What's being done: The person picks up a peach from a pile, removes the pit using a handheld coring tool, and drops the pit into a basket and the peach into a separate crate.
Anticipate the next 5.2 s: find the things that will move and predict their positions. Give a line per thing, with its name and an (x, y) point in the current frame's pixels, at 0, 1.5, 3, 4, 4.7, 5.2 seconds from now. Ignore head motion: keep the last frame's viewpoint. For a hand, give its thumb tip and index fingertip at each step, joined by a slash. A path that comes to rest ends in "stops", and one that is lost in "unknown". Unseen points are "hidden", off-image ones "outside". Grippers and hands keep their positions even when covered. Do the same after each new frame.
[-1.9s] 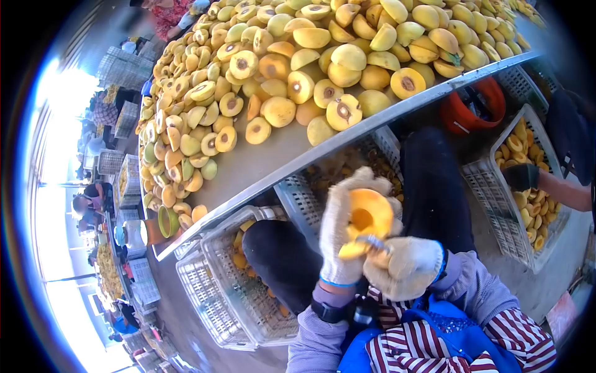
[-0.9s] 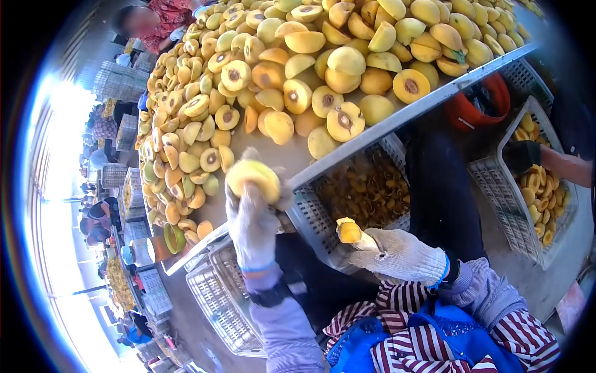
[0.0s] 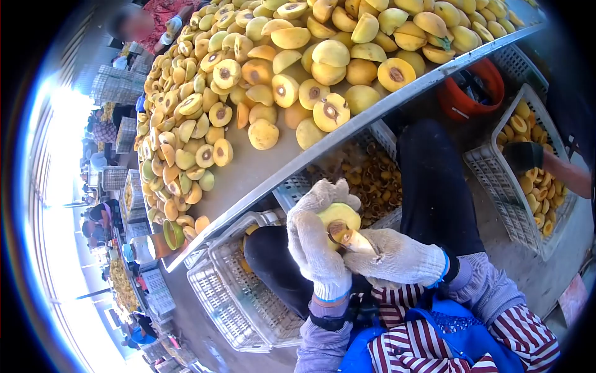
loop coring tool with wooden handle: (355, 241) (346, 222) (365, 252) (348, 218) (357, 224) (358, 228)
yellow peach half: (223, 152) (248, 157) (365, 219) hidden hidden hidden
orange-yellow peach half: (264, 134) (264, 134) (264, 134) (272, 146) (338, 209) (353, 207)
left hand: (299, 219)/(320, 190) (244, 154)/(245, 145) (316, 201)/(349, 176) (279, 147)/(251, 138) (293, 204)/(319, 173) (315, 199)/(333, 176)
right hand: (344, 263)/(346, 262) (336, 244)/(339, 243) (375, 268)/(372, 283) (344, 232)/(347, 229) (351, 235)/(352, 248) (362, 231)/(368, 266)

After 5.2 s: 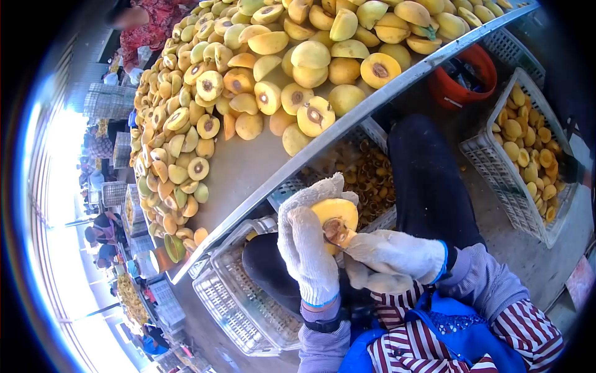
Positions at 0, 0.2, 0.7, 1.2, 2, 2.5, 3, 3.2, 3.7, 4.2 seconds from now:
loop coring tool with wooden handle: (346, 238) (346, 235) (365, 253) (344, 236) (353, 213) (357, 213) (359, 218) (355, 225) (355, 227) (365, 225)
orange-yellow peach half: (333, 222) (331, 217) (352, 223) hidden hidden hidden hidden hidden hidden hidden
greenish-yellow peach half: (297, 139) (297, 139) (297, 139) (297, 139) (265, 155) (322, 210) (327, 215) (327, 217) (336, 216) (358, 212)
left hand: (295, 216)/(315, 188) (298, 215)/(313, 188) (319, 222)/(340, 188) (224, 231)/(217, 224) (244, 147)/(253, 130) (275, 203)/(317, 170) (285, 206)/(316, 176) (286, 207)/(319, 180) (301, 211)/(316, 180) (344, 188)/(344, 173)
right hand: (349, 242)/(359, 275) (341, 239)/(347, 265) (366, 229)/(366, 277) (349, 235)/(358, 274) (350, 234)/(350, 236) (346, 240)/(360, 222) (350, 242)/(362, 225) (350, 249)/(359, 230) (352, 247)/(353, 255) (360, 237)/(376, 267)

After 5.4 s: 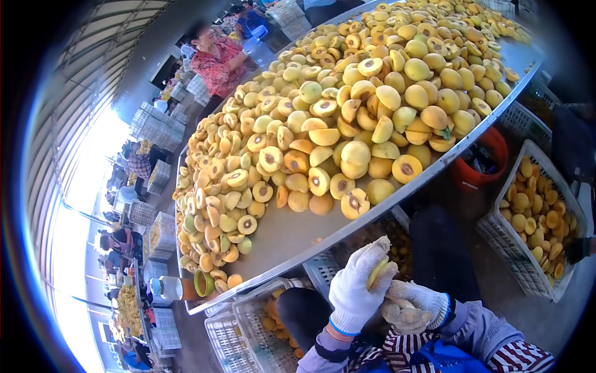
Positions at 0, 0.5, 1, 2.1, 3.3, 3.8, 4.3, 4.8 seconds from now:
loop coring tool with wooden handle: (395, 300) (392, 291) (385, 288) (380, 277) (371, 290) (377, 305) (378, 296) (372, 285)
greenish-yellow peach half: (377, 273) (386, 265) (384, 266) hidden hidden hidden hidden hidden
yellow peach half: (319, 181) (319, 181) (319, 181) (319, 181) (355, 280) (377, 285) hidden hidden
pale yellow peach half: (356, 154) (356, 154) (356, 154) (356, 154) (356, 154) (356, 154) (356, 154) (307, 229)
left hand: (383, 264)/(380, 242) (383, 262)/(385, 240) (363, 257)/(384, 242) (369, 164)/(363, 137) (324, 273)/(347, 251) (366, 284)/(369, 262) (274, 276)/(264, 271) (295, 224)/(302, 212)
right hand: (392, 282)/(395, 306) (393, 279)/(398, 304) (393, 278)/(395, 308) (384, 276)/(388, 303) (361, 306)/(365, 291) (374, 314)/(380, 335) (381, 310)/(381, 324) (370, 301)/(373, 308)

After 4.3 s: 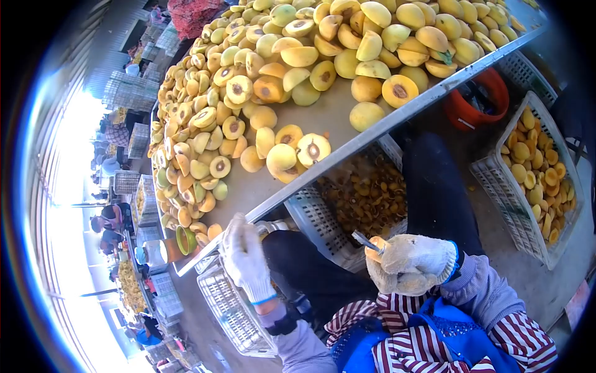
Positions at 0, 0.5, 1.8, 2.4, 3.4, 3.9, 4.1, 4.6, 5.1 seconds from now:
loop coring tool with wooden handle: (372, 246) (364, 231) (377, 243) (364, 232) (359, 228) (367, 237) (370, 239) (375, 246) (360, 257)
pale yellow peach half: (281, 158) (281, 161) (380, 215) (243, 236) hidden hidden hidden hidden hidden
yellow peach half: (290, 173) (290, 173) (290, 173) (290, 173) (335, 212) (353, 218) (360, 218) (377, 221) (353, 227)
left hand: (246, 224)/(236, 219) (264, 157)/(274, 142) (364, 234)/(365, 190) (247, 223)/(239, 219) (304, 207)/(325, 180) (322, 215)/(340, 189) (338, 210)/(348, 190) (357, 215)/(382, 198) (317, 196)/(348, 196)
right hand: (377, 265)/(377, 282) (362, 253)/(366, 261) (372, 250)/(388, 282) (369, 248)/(378, 272) (348, 246)/(351, 248) (356, 256)/(361, 271) (368, 252)/(379, 280) (368, 237)/(369, 265) (360, 249)/(357, 272)

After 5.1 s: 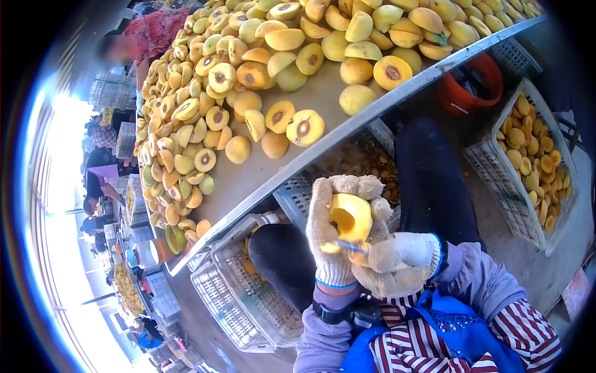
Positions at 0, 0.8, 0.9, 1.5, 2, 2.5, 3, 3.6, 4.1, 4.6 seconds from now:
loop coring tool with wooden handle: (357, 251) (350, 225) (350, 226) (357, 224) (360, 235) (358, 272) (359, 232) (369, 202) (366, 214) (372, 210)
peach half with split pit: (304, 128) (304, 128) (304, 128) (304, 128) (304, 128) (304, 128) (304, 128) (346, 171) (354, 195) (363, 189)
orange peach half: (275, 144) (274, 139) (270, 140) (326, 207) (356, 214) (330, 216) hidden hidden hidden hidden
left hand: (307, 186)/(342, 185) (285, 142)/(262, 130) (279, 140)/(260, 134) (284, 194)/(320, 168) (311, 203)/(342, 179) (287, 196)/(325, 177) (288, 142)/(272, 141) (301, 156)/(331, 136) (312, 209)/(322, 159) (331, 184)/(336, 153)
right hand: (356, 242)/(355, 267) (348, 241)/(360, 256) (345, 246)/(358, 257) (347, 247)/(344, 239) (352, 255)/(361, 269) (363, 290)/(384, 300) (355, 250)/(371, 267) (360, 225)/(361, 228) (355, 238)/(356, 230) (362, 233)/(365, 242)

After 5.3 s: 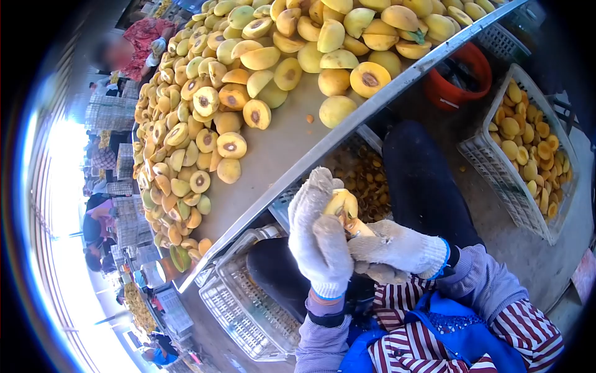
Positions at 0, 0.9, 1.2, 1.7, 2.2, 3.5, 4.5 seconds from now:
loop coring tool with wooden handle: (356, 227) (368, 245) (372, 251) (366, 264) (338, 250) (332, 245) hidden
peach half with split pit: (341, 209) (357, 224) (363, 230) (340, 220) hidden hidden hidden
yellow peach half: (231, 145) (231, 145) (231, 145) (231, 145) (231, 145) (256, 173) (354, 210)
left hand: (321, 218)/(317, 182) (369, 223)/(361, 199) (355, 216)/(360, 190) (291, 199)/(338, 177) (224, 218)/(204, 204) (246, 165)/(235, 155) (360, 224)/(323, 197)
right hand: (344, 248)/(362, 267) (387, 218)/(405, 263) (376, 232)/(388, 277) (363, 248)/(365, 275) (348, 259)/(363, 287) (334, 244)/(347, 269) (345, 265)/(350, 250)

